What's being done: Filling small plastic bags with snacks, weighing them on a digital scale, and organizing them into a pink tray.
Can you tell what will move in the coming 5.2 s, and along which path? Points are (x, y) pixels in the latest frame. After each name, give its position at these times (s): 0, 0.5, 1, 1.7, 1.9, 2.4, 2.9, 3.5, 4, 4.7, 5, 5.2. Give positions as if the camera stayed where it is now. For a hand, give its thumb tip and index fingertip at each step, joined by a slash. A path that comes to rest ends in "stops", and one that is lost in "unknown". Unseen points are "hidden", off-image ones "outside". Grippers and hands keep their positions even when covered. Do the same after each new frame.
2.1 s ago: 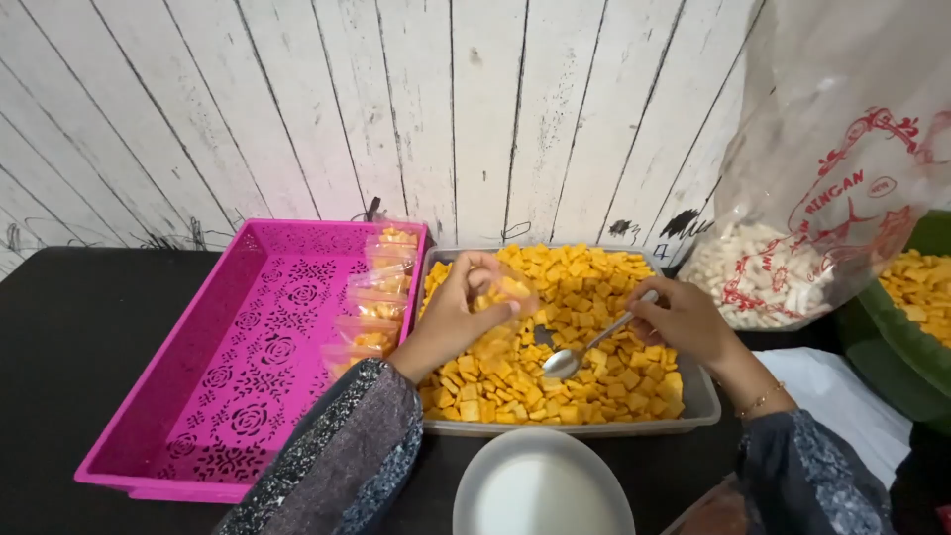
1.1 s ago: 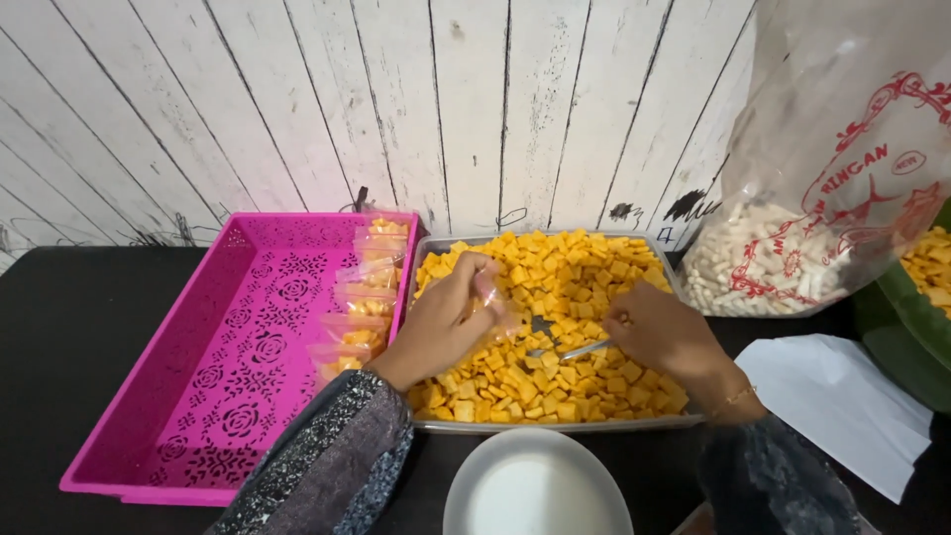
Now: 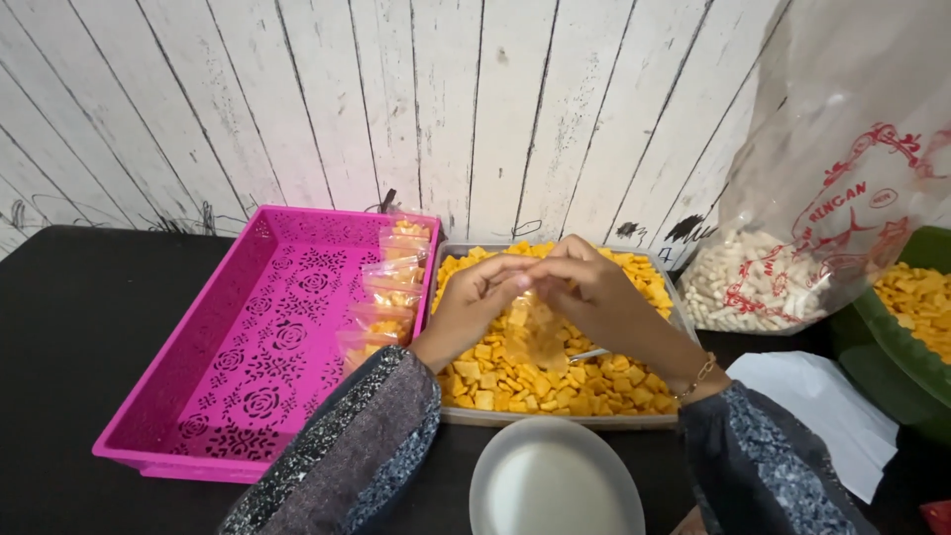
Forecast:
small clear zip bag of yellow snacks: (533, 322) (523, 304) (521, 303) (527, 386) (545, 460) (553, 491) (547, 490) (554, 507) (565, 512) (552, 526) (536, 502) (536, 506)
left hand: (529, 277)/(540, 255) (522, 273)/(522, 267) (523, 277)/(523, 268) (418, 273)/(442, 258) (378, 315)/(400, 304) (339, 335)/(360, 322) (398, 369)/(402, 364) (560, 518)/(532, 434) (565, 526)/(541, 440) outside/(504, 433) (532, 514)/(483, 421) (530, 517)/(482, 422)
right hand: (537, 288)/(523, 280) (551, 283)/(558, 282) (530, 282)/(544, 283) (536, 349)/(538, 354) (560, 428)/(567, 425) (582, 427)/(588, 422) (552, 528)/(555, 451) outside/(587, 498) outside outside outside outside

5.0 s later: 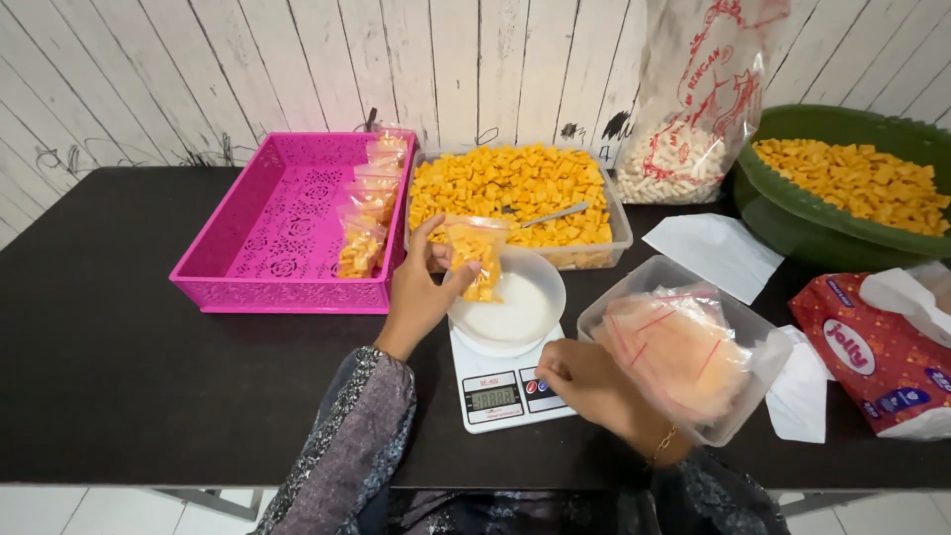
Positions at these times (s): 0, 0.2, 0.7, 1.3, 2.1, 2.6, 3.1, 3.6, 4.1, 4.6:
small clear zip bag of yellow snacks: (475, 259) (476, 261) (482, 263) (497, 286) (504, 287) (505, 290) (511, 203) (497, 165) (484, 176) (480, 169)
left hand: (474, 269)/(440, 218) (473, 270)/(439, 219) (478, 275)/(444, 220) (443, 246)/(436, 219) (431, 243)/(433, 221) (523, 287)/(482, 275) (503, 198)/(509, 188) (515, 169)/(503, 161) (493, 181)/(493, 172) (497, 176)/(494, 162)
right hand: (540, 367)/(551, 376) (541, 366)/(550, 375) (545, 320)/(547, 311) (530, 255)/(525, 259) (540, 250)/(534, 248) (520, 275)/(513, 271) (539, 193)/(529, 187) (519, 172)/(514, 163) (523, 183)/(520, 174) (516, 177)/(516, 175)

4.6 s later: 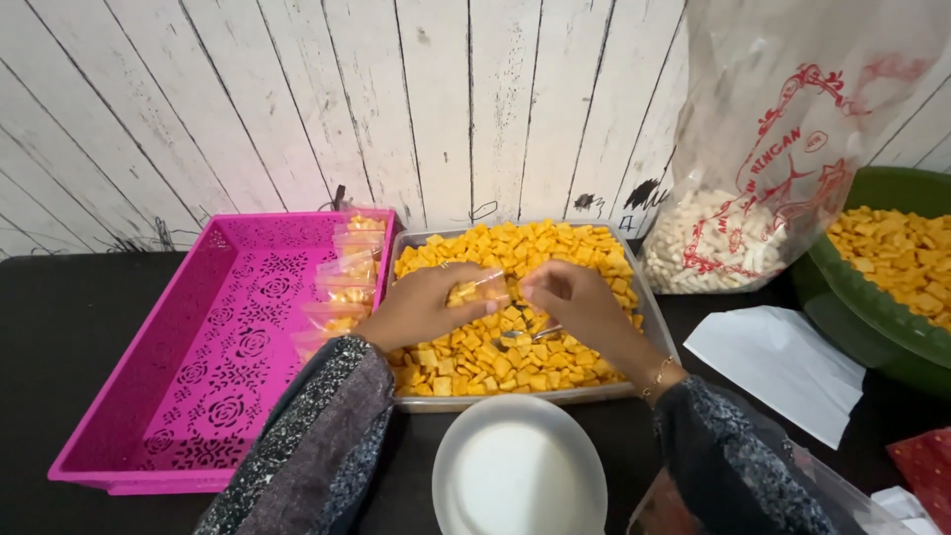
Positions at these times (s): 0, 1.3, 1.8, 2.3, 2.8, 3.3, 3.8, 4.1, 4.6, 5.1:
small clear zip bag of yellow snacks: (477, 293) (517, 432) (520, 432) (515, 432) (439, 375) (289, 392) (327, 407) (311, 423) (320, 420) (320, 420)
left hand: (501, 306)/(494, 277) (466, 397)/(469, 367) (448, 383)/(452, 357) (509, 420)/(521, 388) (420, 344)/(420, 338) (209, 346)/(249, 332) (330, 449)/(320, 402) (323, 470)/(310, 402) (572, 414)/(568, 414) (726, 484)/(705, 462)
right hand: (526, 298)/(524, 291) (549, 395)/(552, 374) (567, 381)/(569, 373) (545, 398)/(547, 391) (483, 359)/(496, 368) (308, 361)/(302, 363) (344, 400)/(337, 379) (386, 404)/(364, 369) (703, 487)/(690, 468) (729, 477)/(731, 478)

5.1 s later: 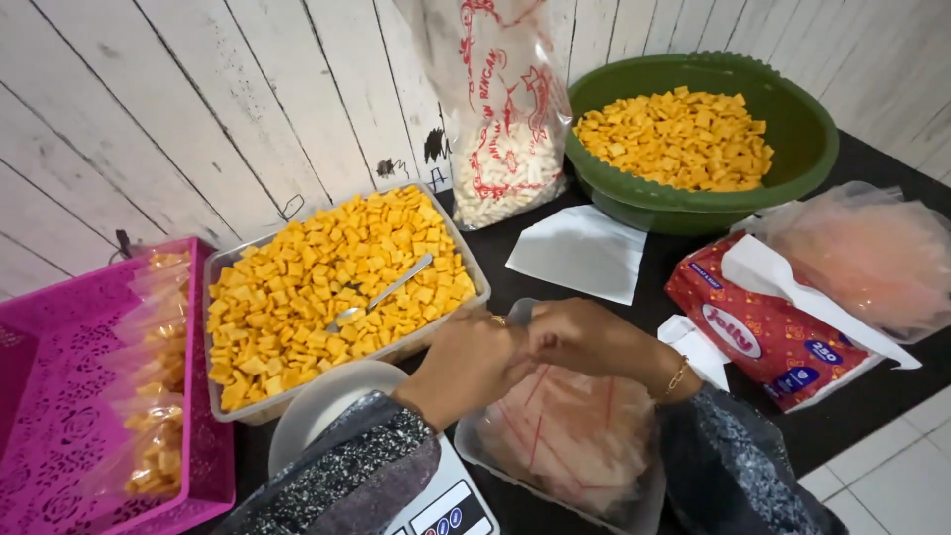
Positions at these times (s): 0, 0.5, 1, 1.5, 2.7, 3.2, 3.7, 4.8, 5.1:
small clear zip bag: hidden (518, 333) (514, 340) (480, 304) (273, 264) (281, 258) (255, 264) (279, 283) (279, 286)
left hand: (529, 365)/(513, 354) (499, 351)/(487, 348) (486, 323)/(495, 321) (444, 297)/(451, 299) (258, 266)/(276, 249) (274, 270)/(281, 260) (278, 277)/(278, 269) (278, 276)/(278, 274) (274, 269)/(274, 272)
right hand: (533, 359)/(536, 359) (551, 325)/(549, 322) (544, 377)/(543, 373) (545, 339)/(531, 337) (277, 292)/(282, 264) (278, 291)/(272, 257) (280, 291)/(282, 271) (286, 281)/(282, 267) (288, 272)/(280, 277)

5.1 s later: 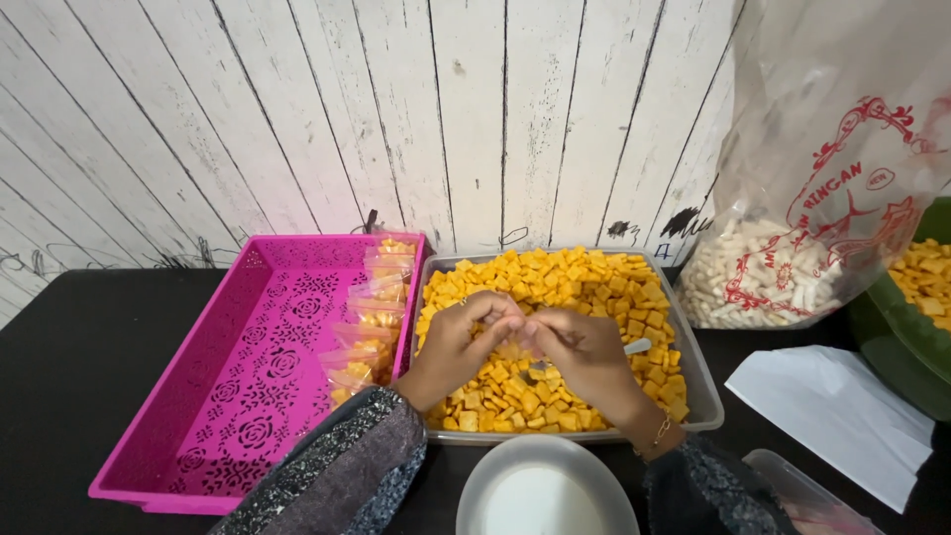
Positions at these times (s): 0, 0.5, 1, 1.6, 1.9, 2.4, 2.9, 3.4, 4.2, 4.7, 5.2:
metal spoon: (630, 349) (630, 349) (630, 349) (630, 349) (582, 366) (584, 331) (578, 324) (574, 334) (523, 276) (590, 296) (549, 324)
small clear zip bag: (520, 336) (517, 325) (524, 343) (515, 333) (493, 315) (488, 310) (493, 314) (487, 307) (494, 305) (481, 298) (473, 295)
left hand: (525, 319)/(523, 322) (500, 333)/(487, 345) (560, 388)/(541, 298) (547, 369)/(516, 309) (525, 343)/(496, 293) (519, 337)/(494, 295) (524, 339)/(501, 306) (517, 332)/(492, 293) (523, 334)/(495, 292) (511, 314)/(489, 285) (511, 309)/(482, 272)
right hand: (530, 323)/(520, 325) (544, 346)/(549, 338) (524, 342)/(522, 338) (544, 315)/(554, 304) (598, 360)/(598, 352) (603, 317)/(602, 313) (602, 291)/(594, 304) (599, 303)/(585, 317) (542, 255)/(535, 267) (601, 269)/(603, 284) (576, 295)/(558, 310)

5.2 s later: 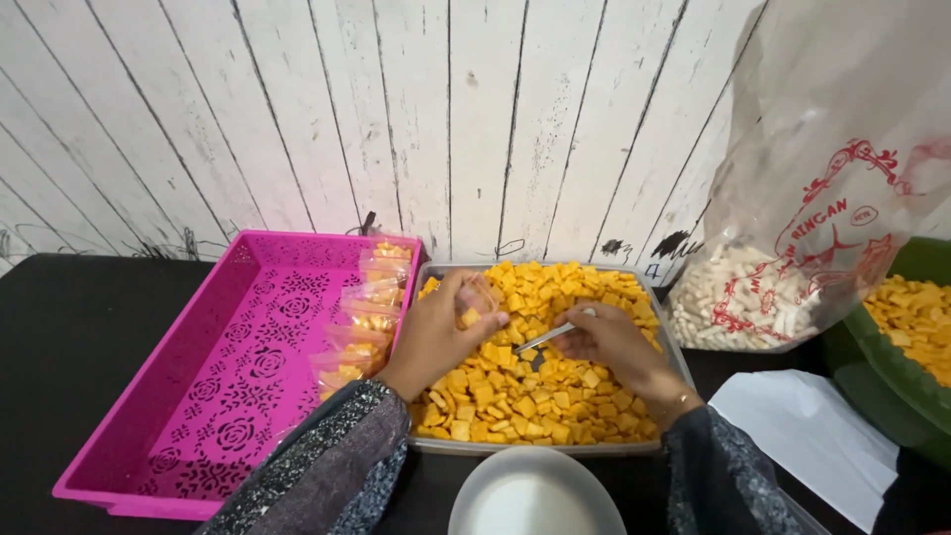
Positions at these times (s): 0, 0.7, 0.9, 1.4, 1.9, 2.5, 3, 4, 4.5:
metal spoon: (545, 337) (548, 268) (503, 291) (595, 317) (557, 357) (559, 266) (548, 270) (577, 331) (556, 272)
left hand: (511, 321)/(484, 283) (518, 334)/(490, 295) (508, 328)/(491, 292) (510, 315)/(484, 287) (504, 313)/(477, 283) (512, 334)/(492, 298) (511, 326)/(486, 291) (498, 318)/(477, 285) (515, 335)/(495, 300)
right hand: (572, 310)/(554, 324) (584, 228)/(571, 241) (520, 259)/(515, 280) (628, 273)/(622, 298) (580, 325)/(567, 339) (599, 225)/(586, 238) (602, 236)/(581, 261) (618, 303)/(605, 310) (597, 235)/(584, 256)

